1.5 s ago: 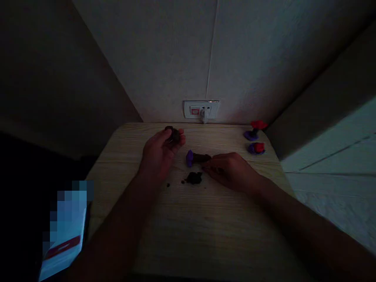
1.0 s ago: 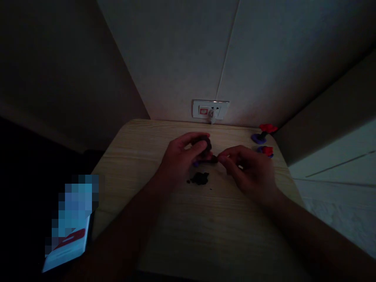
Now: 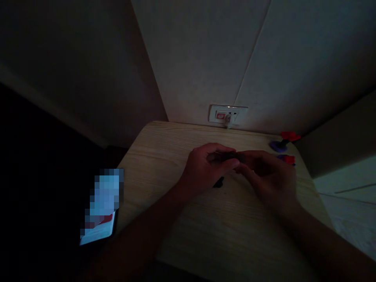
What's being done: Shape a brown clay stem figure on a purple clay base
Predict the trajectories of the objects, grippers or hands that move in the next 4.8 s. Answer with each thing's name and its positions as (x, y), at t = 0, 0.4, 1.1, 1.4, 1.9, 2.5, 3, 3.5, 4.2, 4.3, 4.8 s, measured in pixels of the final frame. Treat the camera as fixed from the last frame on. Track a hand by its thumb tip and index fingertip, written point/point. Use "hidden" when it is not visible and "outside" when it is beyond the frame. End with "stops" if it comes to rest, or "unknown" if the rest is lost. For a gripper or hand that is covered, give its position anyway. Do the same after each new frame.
brown clay lump: (233, 157) (242, 163) (228, 156) (235, 160) (238, 156) (236, 158) (239, 155) (231, 152) (231, 154) (233, 156) (234, 158)
left hand: (242, 164)/(237, 153) (247, 165)/(243, 161) (230, 154)/(235, 146) (232, 161)/(245, 146) (242, 160)/(239, 145) (236, 158)/(235, 155) (241, 156)/(234, 153) (233, 153)/(227, 145) (236, 160)/(232, 148) (236, 160)/(233, 149) (235, 158)/(231, 155)
right hand: (234, 165)/(238, 158) (237, 168)/(239, 167) (232, 165)/(234, 157) (234, 161)/(233, 154) (234, 163)/(238, 151) (233, 165)/(235, 159) (239, 155)/(236, 156) (237, 164)/(235, 150) (231, 163)/(230, 154) (233, 162)/(230, 155) (233, 168)/(237, 151)

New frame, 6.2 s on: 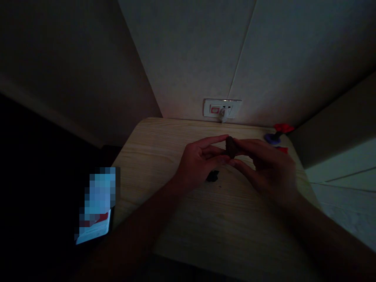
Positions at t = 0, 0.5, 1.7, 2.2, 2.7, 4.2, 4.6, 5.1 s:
brown clay lump: (231, 147) (235, 153) (229, 158) (232, 147) (230, 152) (233, 156) (237, 168) (231, 157)
left hand: (234, 159)/(230, 136) (239, 162)/(233, 145) (227, 158)/(230, 156) (231, 154)/(228, 146) (229, 155)/(230, 150) (239, 157)/(231, 169) (237, 158)/(232, 176) (242, 163)/(231, 173)
right hand: (229, 165)/(232, 140) (234, 164)/(234, 151) (231, 158)/(230, 161) (239, 151)/(236, 141) (233, 152)/(230, 157) (237, 161)/(236, 173) (237, 154)/(236, 178) (240, 154)/(241, 175)

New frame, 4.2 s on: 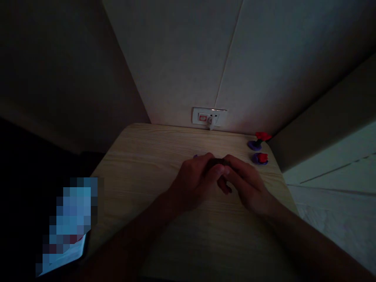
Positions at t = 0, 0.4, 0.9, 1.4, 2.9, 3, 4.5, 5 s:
brown clay lump: (219, 164) (223, 175) (217, 165) (221, 173) (241, 153) (239, 153) (220, 161) (220, 159)
brown clay stem with purple base: (196, 157) (196, 157) (196, 157) (196, 157) (206, 162) (205, 162) hidden (209, 163)
left hand: (224, 165)/(218, 176) (222, 166)/(218, 183) (227, 170)/(217, 180) (219, 164)/(216, 184) (207, 159)/(209, 156) (208, 160)/(209, 156) (217, 162)/(219, 161) (219, 163)/(219, 159)
right hand: (222, 168)/(222, 180) (223, 162)/(222, 185) (225, 162)/(226, 182) (225, 164)/(216, 188) (237, 152)/(243, 157) (234, 153)/(242, 157) (221, 168)/(220, 167) (219, 164)/(219, 161)

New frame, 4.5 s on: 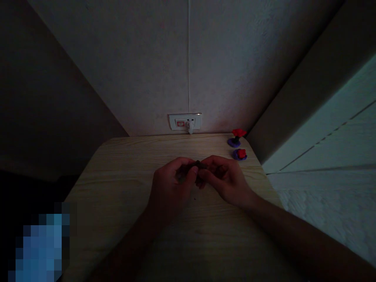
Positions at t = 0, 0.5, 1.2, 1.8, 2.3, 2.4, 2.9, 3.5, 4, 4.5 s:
brown clay lump: (198, 166) (198, 163) (197, 169) (208, 159) (203, 160) (202, 161) (199, 162) (197, 163) (196, 163) (191, 161)
brown clay stem with purple base: hidden (182, 172) (182, 172) (188, 169) (186, 166) (184, 165) (180, 164) (180, 167) (176, 166) (173, 166)
left hand: (197, 167)/(198, 165) (198, 167)/(198, 164) (196, 166)/(198, 165) (189, 172)/(192, 164) (192, 169)/(194, 162) (190, 168)/(192, 162) (188, 166)/(191, 159) (190, 168)/(192, 161) (190, 166)/(190, 159) (187, 164)/(187, 158)
right hand: (197, 174)/(199, 172) (196, 169)/(198, 166) (194, 171)/(198, 172) (203, 159)/(216, 158) (201, 169)/(209, 162) (202, 168)/(208, 162) (204, 167)/(200, 153) (199, 171)/(195, 154) (198, 171)/(199, 157) (195, 170)/(195, 157)

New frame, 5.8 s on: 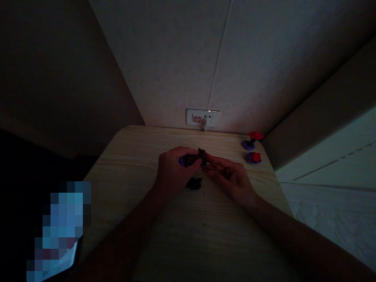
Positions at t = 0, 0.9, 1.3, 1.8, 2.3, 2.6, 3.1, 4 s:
brown clay lump: (203, 157) (209, 156) (207, 159) (206, 161) (197, 150) (196, 158) (196, 156) (194, 149)
brown clay stem with purple base: (189, 160) (195, 159) (195, 162) (196, 162) (181, 152) (184, 157) (184, 157) (183, 151)
black clay lump: (194, 183) (194, 183) (194, 183) (194, 183) (194, 183) (194, 183) (196, 184) (208, 171)
left hand: (198, 160)/(200, 154) (203, 163)/(205, 155) (203, 164)/(206, 159) (201, 164)/(205, 159) (195, 152)/(191, 149) (192, 159)/(191, 154) (186, 151)/(189, 153) (168, 137)/(173, 135)
right hand: (208, 174)/(206, 157) (215, 157)/(211, 153) (211, 163)/(209, 160) (210, 164)/(207, 164) (214, 154)/(209, 151) (206, 169)/(204, 166) (193, 191)/(187, 181) (203, 175)/(200, 170)

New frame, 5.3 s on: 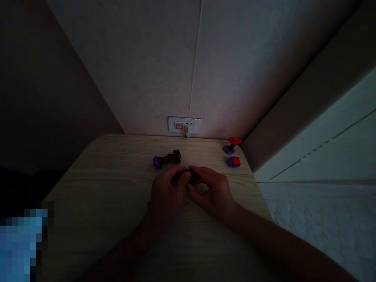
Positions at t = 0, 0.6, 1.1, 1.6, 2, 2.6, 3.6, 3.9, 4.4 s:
black clay lump: (189, 175) (193, 179) (183, 178) (187, 181) (181, 177) hidden (136, 173) (163, 184) (172, 183)
left hand: (190, 172)/(190, 171) (189, 170)/(189, 185) (195, 173)/(188, 187) (188, 169)/(184, 184) (193, 168)/(189, 183) (168, 149)/(159, 172) (140, 149)/(138, 164) (170, 160)/(172, 172) (179, 172)/(183, 171)
right hand: (187, 186)/(184, 174) (192, 181)/(193, 190) (190, 186)/(187, 188) (185, 187)/(193, 188) (182, 187)/(189, 190) (172, 198)/(168, 192) (156, 199)/(153, 203) (176, 184)/(172, 187) (174, 188)/(178, 185)

